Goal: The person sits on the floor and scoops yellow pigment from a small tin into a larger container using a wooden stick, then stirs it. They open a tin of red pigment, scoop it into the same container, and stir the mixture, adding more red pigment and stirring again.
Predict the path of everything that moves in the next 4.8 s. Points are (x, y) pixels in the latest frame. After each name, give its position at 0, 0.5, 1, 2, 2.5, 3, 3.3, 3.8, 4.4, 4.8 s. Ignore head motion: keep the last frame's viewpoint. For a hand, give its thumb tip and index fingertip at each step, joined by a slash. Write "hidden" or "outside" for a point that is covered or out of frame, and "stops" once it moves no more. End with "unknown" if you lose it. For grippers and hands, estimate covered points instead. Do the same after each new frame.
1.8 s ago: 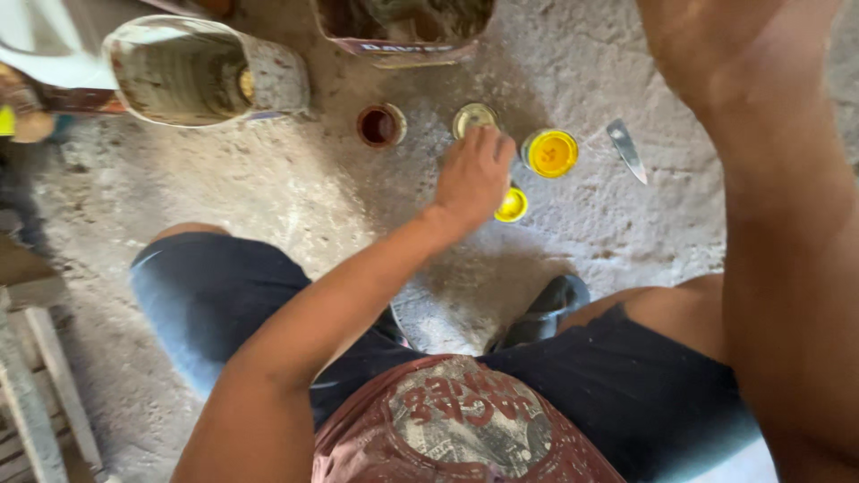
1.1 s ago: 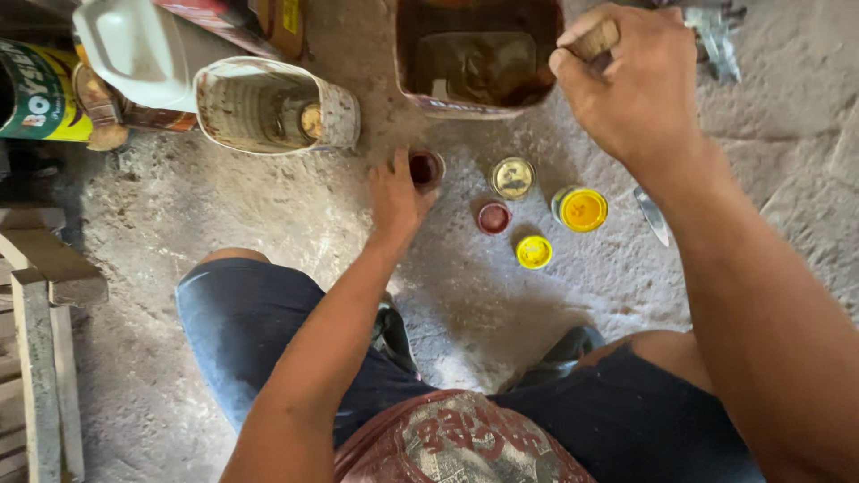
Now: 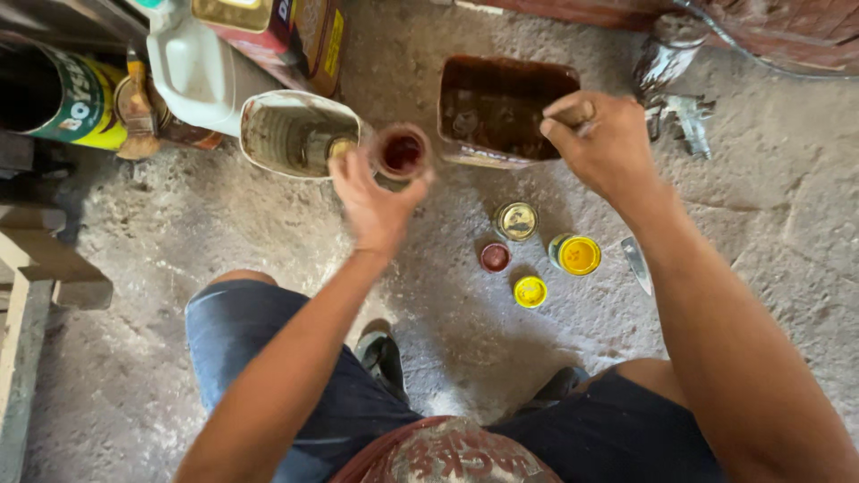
wooden stirring stick: (569, 117) (688, 99) (666, 131) (645, 124) (678, 198) (590, 228) (584, 196) (586, 202) (572, 210) (601, 188)
small jar of red pigment: (400, 153) (406, 86) (459, 99) (485, 137) (471, 99) (476, 101) stops
left hand: (427, 174)/(378, 140) (431, 115)/(374, 47) (472, 128)/(435, 61) (494, 171)/(468, 96) (476, 134)/(452, 60) (472, 144)/(465, 66) (476, 143)/(467, 66) (473, 140)/(466, 66) (475, 138)/(466, 64) (479, 145)/(468, 65)
right hand: (544, 123)/(551, 113) (731, 96)/(757, 82) (697, 128)/(714, 118) (668, 127)/(685, 113) (728, 263)/(751, 243) (572, 245)/(589, 226) (582, 231)/(603, 212) (589, 223)/(603, 211) (577, 228)/(589, 219) (595, 212)/(615, 200)

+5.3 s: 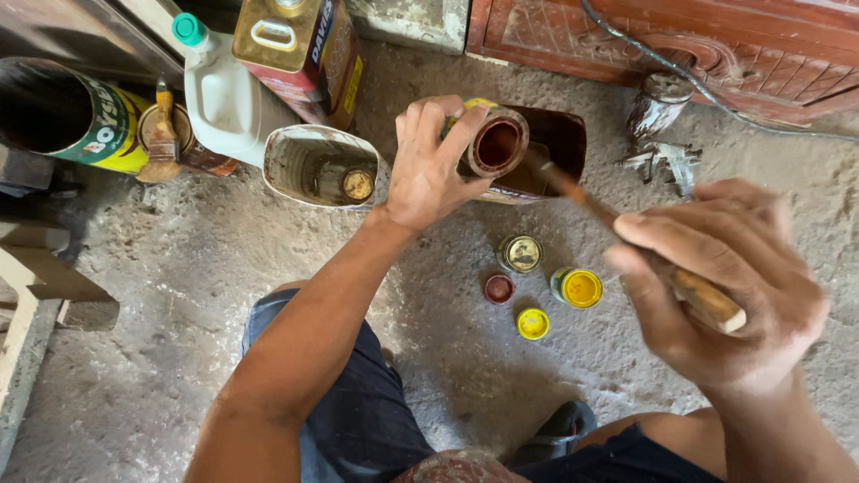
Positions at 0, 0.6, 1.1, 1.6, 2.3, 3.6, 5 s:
wooden stirring stick: (617, 228) (614, 221) (660, 162) (665, 138) (615, 161) (615, 162) (651, 143)
small jar of red pigment: (493, 141) (496, 138) (495, 135) (493, 129) (452, 118) (463, 130) (478, 133)
left hand: (486, 181)/(485, 110) (488, 174)/(491, 105) (499, 169)/(484, 101) (503, 162)/(476, 93) (464, 149)/(430, 85) (473, 156)/(444, 96) (483, 165)/(460, 98)
right hand: (615, 256)/(638, 238) (618, 251)/(637, 231) (740, 165)/(727, 174) (809, 149)/(785, 168) (640, 140)/(648, 143) (593, 162)/(598, 156) (683, 144)/(688, 133)

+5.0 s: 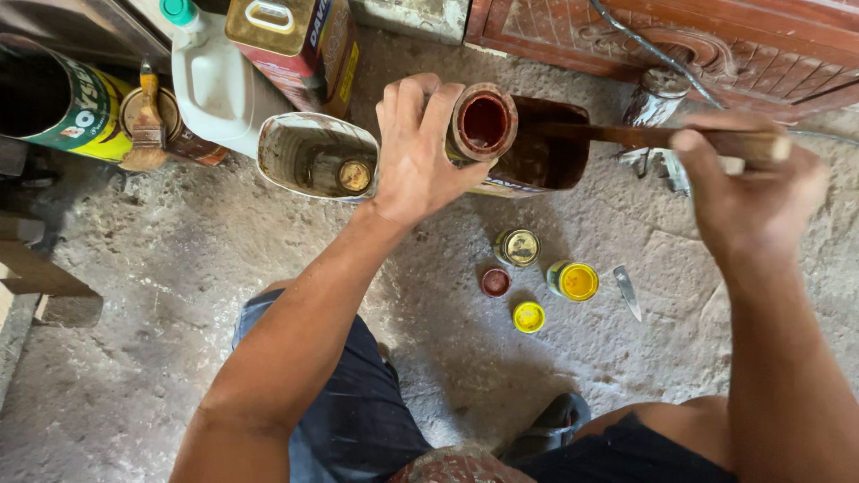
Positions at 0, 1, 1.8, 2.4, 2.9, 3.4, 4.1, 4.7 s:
wooden stirring stick: (651, 137) (634, 210) (654, 144) (669, 133) (670, 149) (608, 156) (610, 157) (590, 148)
small jar of red pigment: (479, 125) (501, 132) (499, 122) (498, 118) (456, 105) (460, 115) (467, 119) (471, 121)
left hand: (483, 157)/(463, 88) (483, 169)/(500, 102) (498, 153)/(483, 83) (506, 147)/(487, 84) (466, 134)/(432, 70) (470, 143)/(439, 78) (477, 149)/(446, 84) (480, 150)/(450, 86)
right hand: (683, 138)/(687, 127) (651, 246)/(666, 230) (775, 147)/(749, 155) (828, 157)/(795, 167) (744, 142)/(748, 147) (612, 153)/(618, 140) (593, 158)/(598, 150) (598, 148)/(604, 135)

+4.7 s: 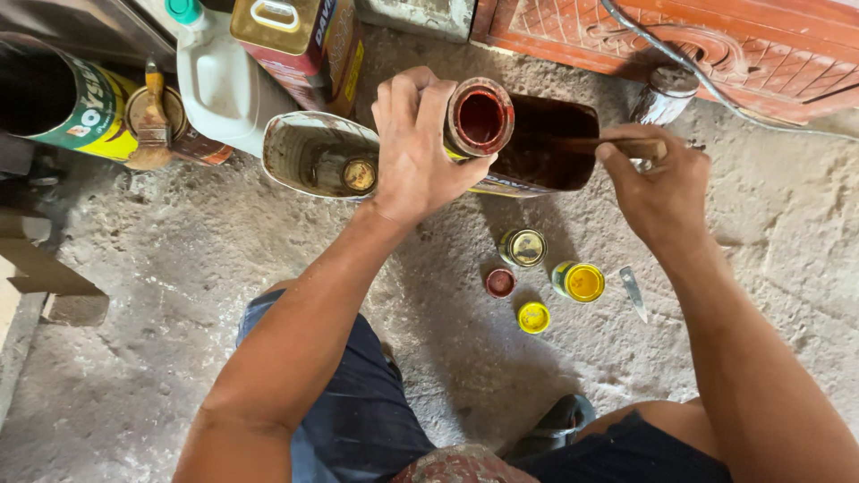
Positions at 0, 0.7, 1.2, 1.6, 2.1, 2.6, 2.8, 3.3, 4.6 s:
wooden stirring stick: (597, 148) (611, 150) (610, 155) (601, 159) (684, 173) (649, 223) (649, 216) (662, 188) (677, 138)
small jar of red pigment: (476, 121) (484, 123) (484, 124) (488, 126) (484, 112) (504, 127) (505, 128) (498, 124) (466, 105)
left hand: (486, 149)/(456, 85) (489, 153)/(467, 88) (488, 153)/(468, 87) (493, 155)/(473, 89) (485, 145)/(470, 70) (493, 159)/(495, 89) (494, 163)/(504, 98) (488, 160)/(496, 86) (476, 136)/(442, 69)
right hand: (605, 148)/(611, 134) (602, 154)/(607, 142) (597, 157)/(603, 141) (600, 159)/(605, 144) (727, 202)/(736, 194) (671, 262)/(695, 245) (673, 251)/(691, 234) (702, 219)/(713, 201) (804, 133)/(821, 132)

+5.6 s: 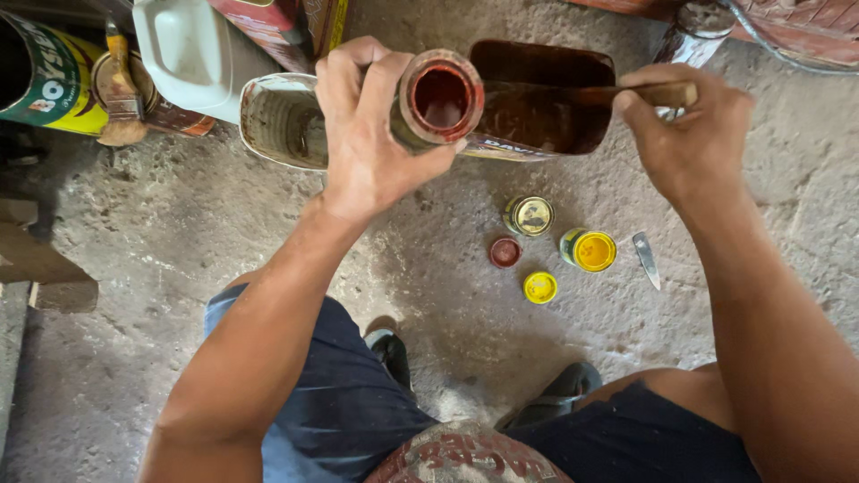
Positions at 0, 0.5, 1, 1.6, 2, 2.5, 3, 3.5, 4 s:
wooden stirring stick: (604, 97) (613, 97) (632, 102) (617, 100) (617, 114) (609, 109) (698, 91) (734, 133) (706, 123)
small jar of red pigment: (436, 102) (462, 86) (468, 87) (472, 87) (482, 89) (484, 89) (481, 75) (487, 66) (486, 68)
left hand: (450, 136)/(415, 63) (477, 121)/(437, 47) (483, 122)/(446, 47) (482, 127)/(455, 52) (491, 126)/(463, 48) (495, 125)/(467, 49) (482, 116)/(462, 28) (489, 108)/(464, 18) (488, 105)/(461, 22)
right hand: (627, 103)/(629, 93) (635, 103)/(638, 95) (627, 104)/(631, 94) (631, 106)/(634, 91) (623, 112)/(628, 100) (628, 105)/(634, 96) (751, 98)/(768, 86) (768, 156)/(783, 144) (769, 168)/(781, 158)

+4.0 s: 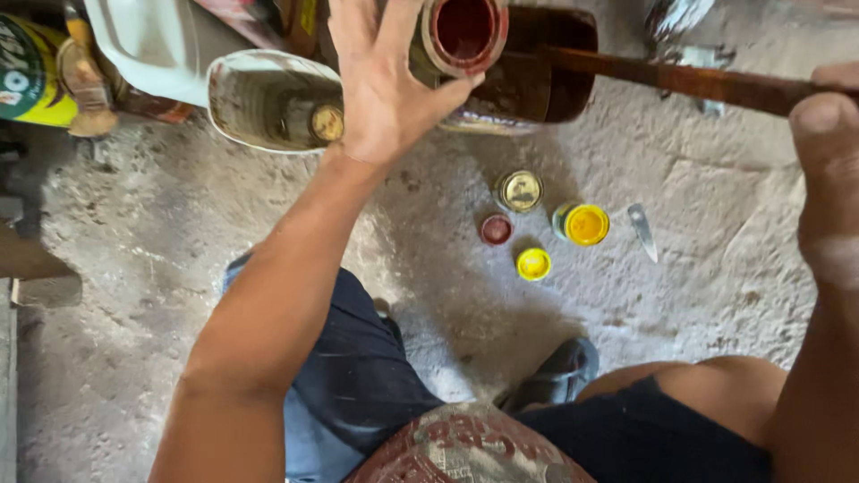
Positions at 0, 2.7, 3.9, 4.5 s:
wooden stirring stick: (698, 82) (570, 93) (625, 81) (628, 83)
small jar of red pigment: (460, 34) (445, 182) (427, 183) (429, 180)
small lid with red underside: (495, 229) (480, 224) (413, 171) (419, 169)
left hand: (470, 74)/outside (506, 253)/(517, 232) (429, 194)/(393, 154) (431, 191)/(402, 157)
right hand: (764, 127)/(777, 116) (657, 104)/(660, 113) (660, 93)/(662, 84) (662, 90)/(661, 76)

